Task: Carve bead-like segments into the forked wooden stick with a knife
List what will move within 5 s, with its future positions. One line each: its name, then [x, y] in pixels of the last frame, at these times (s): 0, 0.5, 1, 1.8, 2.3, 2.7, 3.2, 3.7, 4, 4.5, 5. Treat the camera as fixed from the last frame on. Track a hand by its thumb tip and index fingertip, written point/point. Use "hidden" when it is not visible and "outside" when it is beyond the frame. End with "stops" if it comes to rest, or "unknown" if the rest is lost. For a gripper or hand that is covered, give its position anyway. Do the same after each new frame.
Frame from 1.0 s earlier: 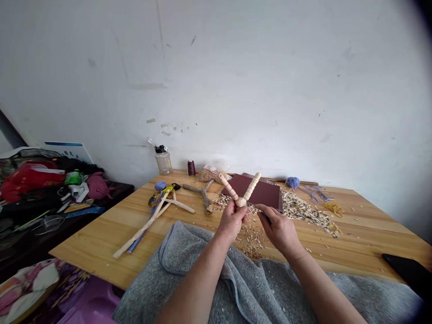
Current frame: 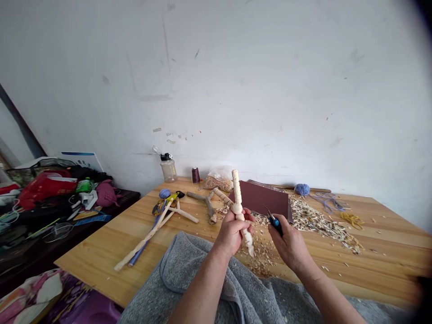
carved forked wooden stick: [238, 209] [245, 208] [246, 210] [249, 218] [248, 215] [247, 217] [246, 212] [253, 217] [247, 226] [247, 229] [248, 231]
blue and black utility knife: [277, 225] [273, 227] [274, 228] [278, 232] [277, 229] [273, 232] [284, 226] [283, 230] [278, 234] stops
left hand: [250, 225]/[247, 213] [238, 206]/[252, 217] [250, 214]/[249, 211] [259, 223]/[256, 217] [257, 219]/[257, 215] [256, 218]/[257, 213] [249, 213]/[246, 215] [263, 231]/[258, 219] [253, 226]/[250, 230] [255, 232]/[251, 236] [255, 236]/[253, 238]
right hand: [270, 225]/[268, 221] [268, 226]/[263, 215] [269, 226]/[263, 216] [274, 230]/[268, 224] [273, 228]/[268, 221] [272, 233]/[264, 223] [278, 224]/[276, 217] [277, 226]/[270, 220] [276, 231]/[269, 226] [276, 231]/[269, 233] [279, 232]/[267, 231]

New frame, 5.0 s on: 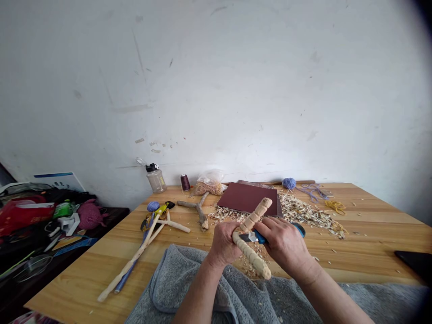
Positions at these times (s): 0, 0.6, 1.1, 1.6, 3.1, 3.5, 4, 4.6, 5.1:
carved forked wooden stick: [238, 235] [242, 234] [233, 222] [264, 215] [248, 219] stops
blue and black utility knife: [267, 236] [264, 240] [269, 246] [288, 229] [275, 235] [272, 236] [272, 238] [275, 234] [273, 234]
left hand: [246, 238]/[243, 241] [246, 232]/[245, 238] [236, 222]/[236, 221] [239, 219]/[242, 219] [256, 238]/[251, 234] [255, 241]/[248, 236] [256, 244]/[252, 238] [255, 240]/[251, 235] [253, 240]/[248, 235]
right hand: [268, 231]/[257, 231] [260, 240]/[252, 237] [253, 231]/[252, 230] [273, 217]/[270, 213] [260, 227]/[261, 229] [256, 230]/[254, 227] [256, 230]/[257, 232] [260, 227]/[261, 230] [260, 228]/[263, 234]

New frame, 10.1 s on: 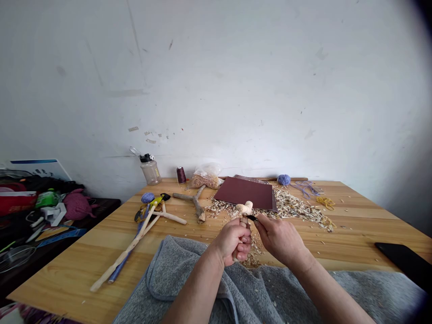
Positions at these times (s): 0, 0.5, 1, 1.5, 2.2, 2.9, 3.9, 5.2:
blue and black utility knife: [271, 229] [273, 232] [271, 228] [270, 229] [275, 237] [272, 228] [272, 233] [273, 226]
left hand: [251, 237]/[245, 229] [256, 237]/[250, 231] [253, 232]/[245, 228] [253, 235]/[246, 229] [257, 239]/[252, 233] [250, 221]/[249, 224] [252, 226]/[248, 230] [247, 217]/[253, 222]

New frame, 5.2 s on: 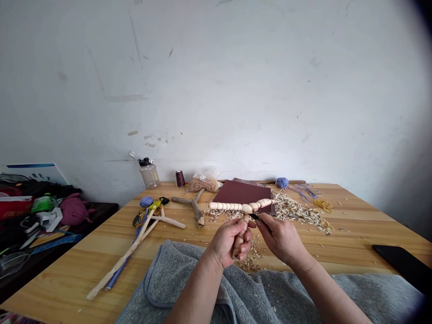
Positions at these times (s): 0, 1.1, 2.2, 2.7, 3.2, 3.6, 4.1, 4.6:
blue and black utility knife: [272, 229] [271, 232] [272, 231] [269, 230] [270, 232] [271, 233] [275, 238] [270, 231]
left hand: [246, 221]/[252, 226] [253, 225]/[249, 231] [251, 226]/[246, 228] [244, 219]/[247, 225] [245, 221]/[250, 230] [254, 225]/[249, 236] [251, 225]/[247, 230] [247, 224]/[250, 228]
right hand: [259, 222]/[259, 229] [257, 224]/[259, 230] [260, 224]/[257, 223] [257, 223]/[251, 218] [257, 223]/[255, 225] [256, 225]/[254, 227] [261, 220]/[260, 230] [257, 223]/[258, 230]

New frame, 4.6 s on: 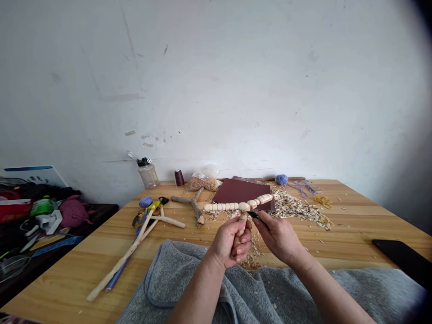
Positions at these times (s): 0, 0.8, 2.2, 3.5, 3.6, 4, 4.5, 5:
blue and black utility knife: [269, 229] [272, 229] [269, 229] [271, 228] [276, 235] [269, 228] [269, 229] [269, 233]
left hand: [246, 222]/[249, 226] [246, 217]/[248, 225] [243, 218]/[251, 228] [255, 226]/[252, 228] [252, 222]/[250, 229] [246, 217]/[249, 225] [248, 216]/[251, 228] [255, 225]/[254, 228]

